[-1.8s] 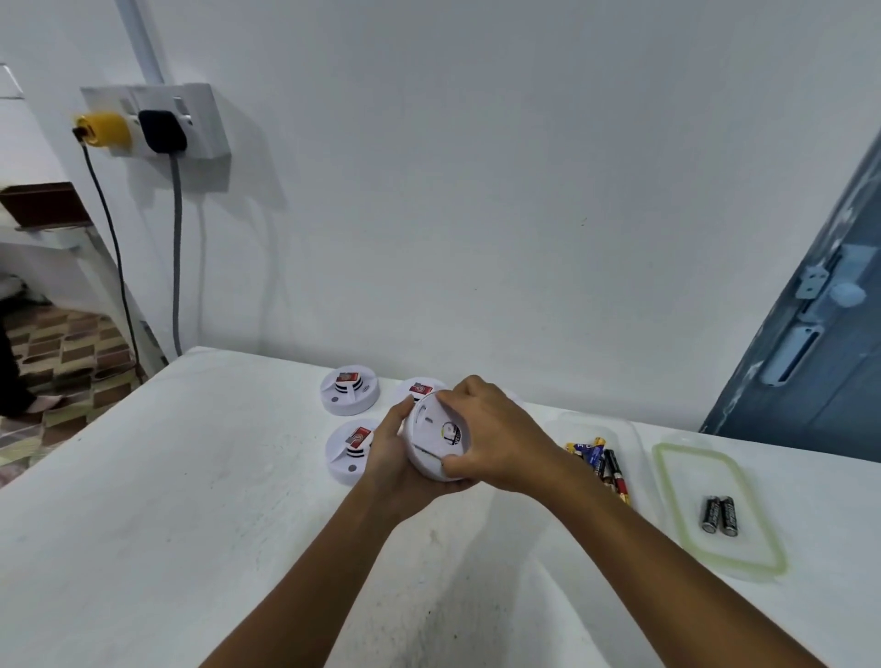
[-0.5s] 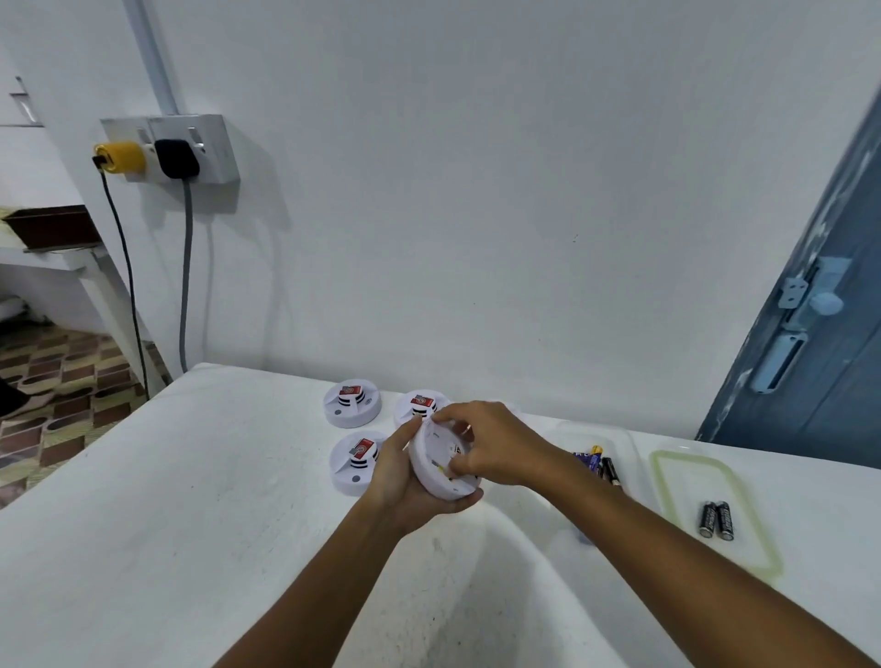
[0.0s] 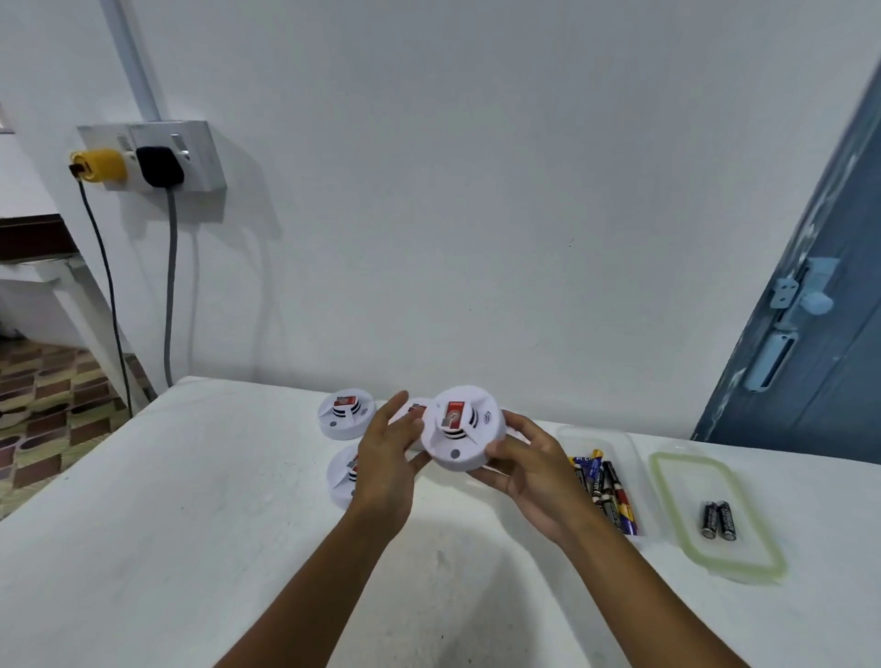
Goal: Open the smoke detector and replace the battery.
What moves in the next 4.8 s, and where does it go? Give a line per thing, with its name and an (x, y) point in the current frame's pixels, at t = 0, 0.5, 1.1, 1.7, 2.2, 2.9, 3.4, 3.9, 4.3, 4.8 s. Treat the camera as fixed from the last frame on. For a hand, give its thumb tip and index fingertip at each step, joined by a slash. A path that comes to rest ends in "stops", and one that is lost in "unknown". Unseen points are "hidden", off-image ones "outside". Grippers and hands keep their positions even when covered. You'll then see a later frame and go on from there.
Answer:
white round smoke detector: (461, 427) (469, 463) (475, 474) (473, 474) (473, 476) (472, 490) stops
left hand: (418, 414)/(411, 393) (443, 463)/(451, 448) (449, 474)/(460, 457) (447, 474)/(459, 459) (447, 476)/(457, 460) (444, 491)/(456, 475) (439, 497)/(454, 477) stops
right hand: (484, 449)/(479, 418) (472, 497)/(486, 444) (470, 509)/(490, 454) (467, 509)/(488, 455) (467, 503)/(488, 457) (505, 490)/(492, 472) (505, 495)/(493, 474) stops

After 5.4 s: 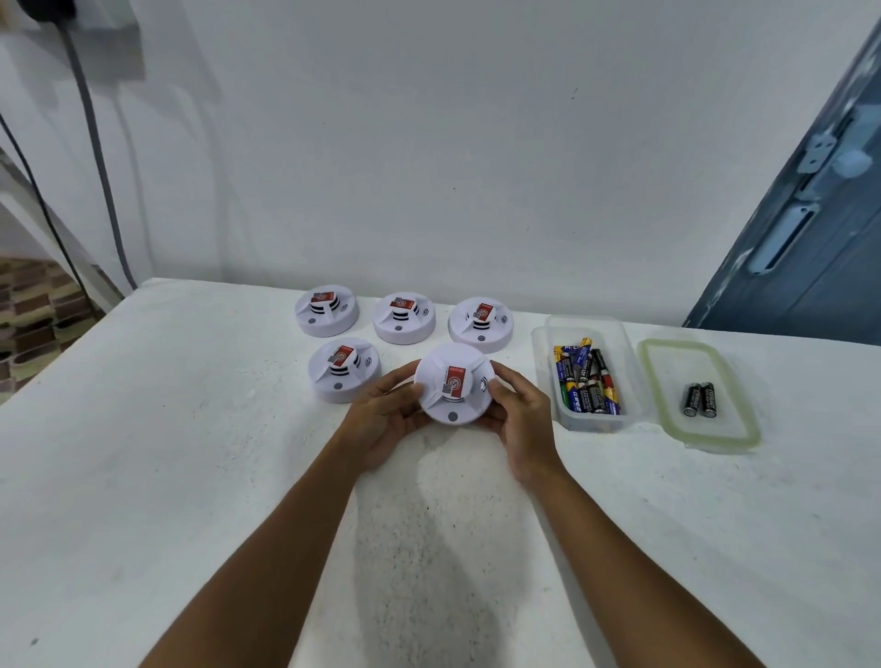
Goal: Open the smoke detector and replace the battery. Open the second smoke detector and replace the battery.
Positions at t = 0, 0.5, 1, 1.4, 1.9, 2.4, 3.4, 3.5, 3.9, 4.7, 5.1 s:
white round smoke detector: (454, 383) (455, 384) (453, 388) (457, 384) (445, 380) (428, 375) (437, 377) stops
white round smoke detector: (344, 368) (344, 368) (344, 368) (344, 368) (352, 365) (351, 366) (296, 347) (294, 347) (298, 355) (269, 343) (458, 302)
white plastic mounting plate: hidden hidden hidden hidden hidden hidden (313, 346) (313, 345) (318, 353) (329, 435) (304, 434)
blue and yellow AA battery: hidden hidden hidden hidden hidden hidden hidden hidden hidden (280, 359) (474, 320)
black AA battery: hidden hidden hidden hidden hidden hidden hidden hidden hidden (276, 350) (468, 309)
left hand: (424, 387)/(434, 366) (422, 388)/(434, 368) (427, 390)/(436, 372) (388, 372)/(387, 347) (371, 388)/(365, 354) (370, 392)/(356, 347) (260, 331)/(312, 315) (257, 330)/(309, 313) (277, 324)/(321, 320) (229, 318)/(274, 314) (446, 266)/(478, 274)
right hand: (490, 383)/(480, 365) (491, 386)/(487, 368) (423, 419)/(475, 357) (433, 420)/(470, 363) (415, 409)/(462, 364) (405, 400)/(451, 347) (284, 365)/(309, 313) (271, 367)/(305, 305) (288, 379)/(307, 318) (306, 419)/(332, 379) (519, 345)/(522, 325)

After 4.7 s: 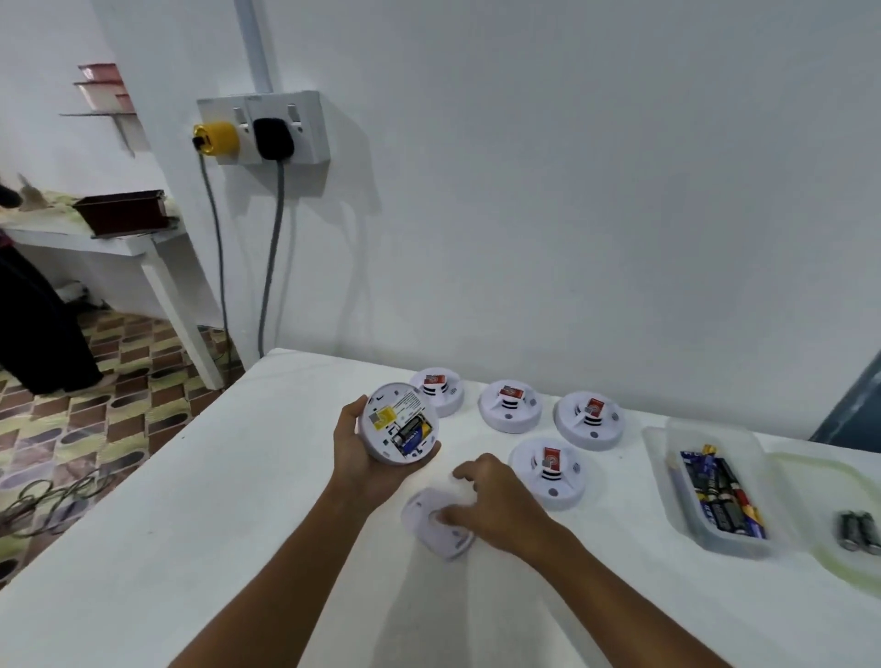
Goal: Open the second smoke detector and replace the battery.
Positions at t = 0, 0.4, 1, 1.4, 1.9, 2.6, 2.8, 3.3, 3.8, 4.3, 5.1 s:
white round smoke detector: (399, 423) (600, 401) (870, 443) (876, 451) (859, 443) (849, 446) (858, 445) (852, 444) (847, 439) (832, 435) (724, 429)
blue and yellow AA battery: (412, 441) (609, 422) (878, 466) outside outside hidden hidden hidden hidden outside outside
black AA battery: (407, 431) (605, 410) (864, 452) (870, 460) (852, 451) (845, 455) (853, 458) (858, 459) (871, 462) (856, 523) hidden
left hand: (373, 398)/(408, 396) (591, 369)/(609, 374) (830, 408)/(856, 411) (836, 417)/(858, 415) (829, 415)/(840, 413) (815, 412)/(837, 414) (816, 412)/(853, 416) (824, 410)/(838, 416) (811, 404)/(842, 412) (794, 400)/(828, 407) (691, 397)/(724, 398)
right hand: (435, 505)/(453, 464) (664, 452)/(662, 431) outside outside outside (875, 474)/(866, 460) (864, 478)/(860, 459) (863, 459)/(848, 443) (877, 463)/(848, 435) (853, 484)/(869, 490) (805, 472)/(777, 466)

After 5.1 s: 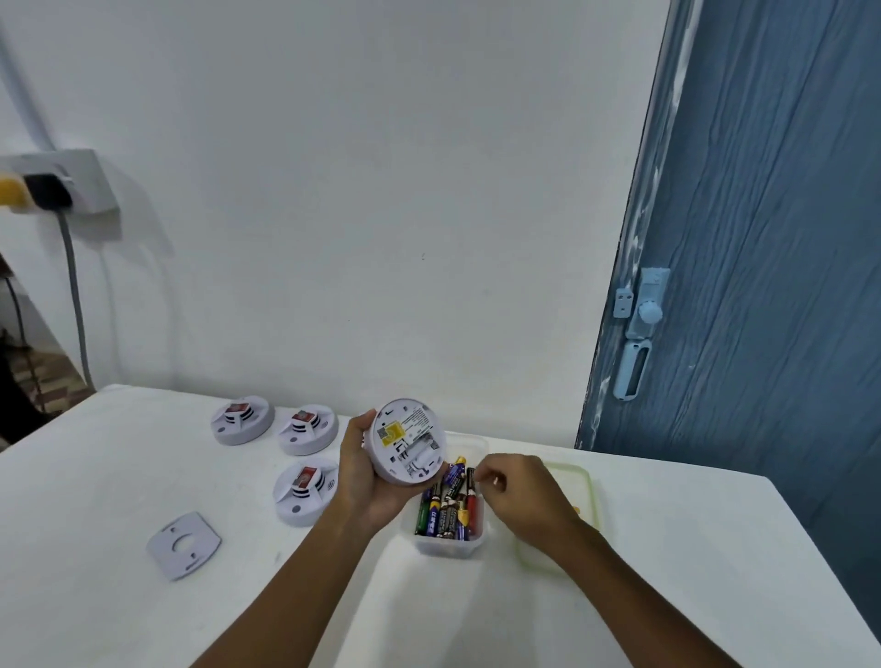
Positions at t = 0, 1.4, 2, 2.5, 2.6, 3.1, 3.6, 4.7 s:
white round smoke detector: (406, 441) (387, 426) (375, 421) (365, 435) (364, 438) (364, 438) (368, 437) (383, 425)
blue and yellow AA battery: hidden (402, 443) (393, 440) (379, 453) (377, 456) (377, 454) (381, 452) (398, 440)
black AA battery: hidden hidden hidden hidden hidden hidden (438, 488) (395, 430)
left hand: (383, 413)/(419, 413) (364, 398)/(403, 400) (351, 394)/(393, 394) (343, 407)/(378, 408) (340, 411)/(375, 411) (340, 412)/(374, 410) (344, 411)/(377, 409) (363, 398)/(404, 401)
right hand: (484, 475)/(469, 472) (405, 422)/(421, 426) (428, 458)/(408, 424) (472, 450)/(456, 433) (466, 461)/(454, 451) (446, 482)/(445, 479) (443, 474)/(432, 472) (379, 447)/(410, 418)

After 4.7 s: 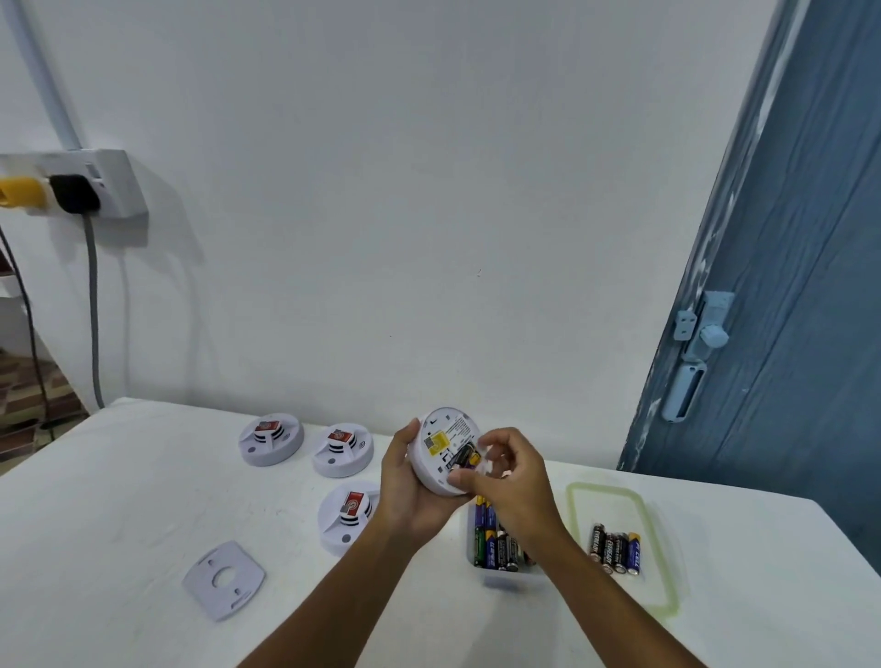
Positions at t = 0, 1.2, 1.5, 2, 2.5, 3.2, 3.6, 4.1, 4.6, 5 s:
white round smoke detector: (449, 450) (467, 468) (462, 477) (354, 484) (162, 505) (156, 509) (177, 523) (176, 528) (188, 529) (195, 524)
white plastic mounting plate: (224, 578) (224, 578) (224, 578) (224, 578) (219, 583) (233, 536) (189, 511) (183, 523) (193, 526) (206, 522)
blue and yellow AA battery: (465, 467) (482, 492) (478, 501) (372, 502) (175, 524) (167, 529) (174, 551) hidden hidden hidden
black AA battery: (463, 456) (474, 481) (469, 488) (365, 492) (170, 513) (164, 518) hidden hidden hidden hidden
left hand: (429, 423)/(466, 424) (440, 438)/(488, 441) (429, 448)/(482, 451) (324, 456)/(372, 450) (128, 481)/(194, 472) (129, 482)/(184, 476) (159, 486)/(213, 485) (158, 485)/(216, 489) (164, 478)/(230, 487) (178, 476)/(230, 472)
right hand: (448, 475)/(476, 443) (481, 466)/(478, 452) (480, 472)/(475, 461) (415, 468)/(417, 460) (211, 580)/(228, 547) (194, 562)/(260, 499) (154, 535)/(200, 479) (144, 539)/(191, 470) (153, 545)/(201, 484) (160, 529)/(228, 482)

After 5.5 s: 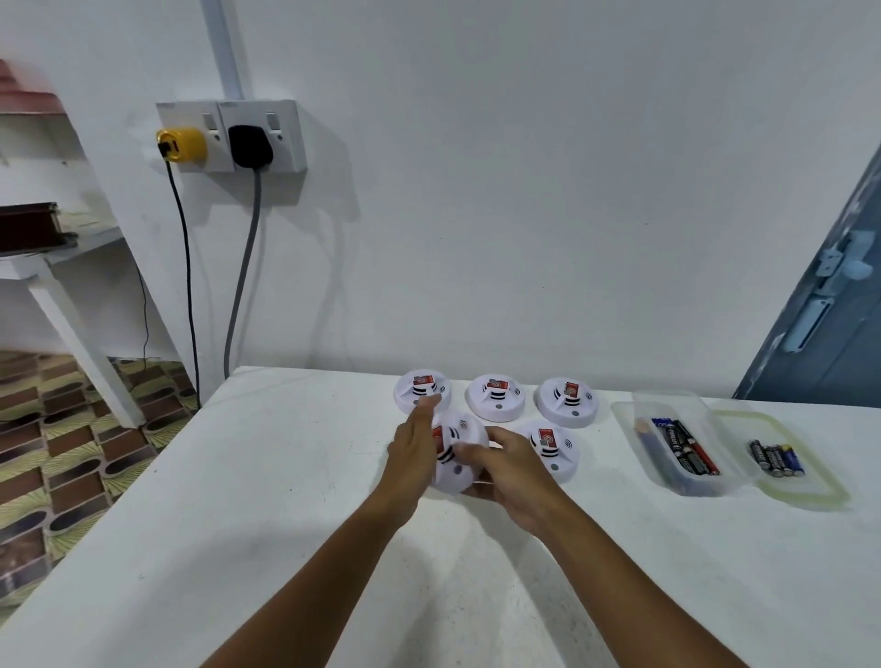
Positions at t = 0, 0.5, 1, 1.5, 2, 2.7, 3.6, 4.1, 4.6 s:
left hand: (428, 390)/(445, 401) (427, 460)/(433, 445) (426, 461)/(430, 442) (426, 460)/(430, 442) (423, 460)/(428, 442) (423, 462)/(426, 444) (423, 470)/(427, 453) (403, 466)/(421, 454) (397, 464)/(421, 458)
right hand: (455, 443)/(450, 436) (459, 489)/(468, 460) (456, 489)/(466, 459) (458, 489)/(467, 459) (470, 465)/(466, 456) (489, 462)/(469, 461) (484, 470)/(467, 470) stops

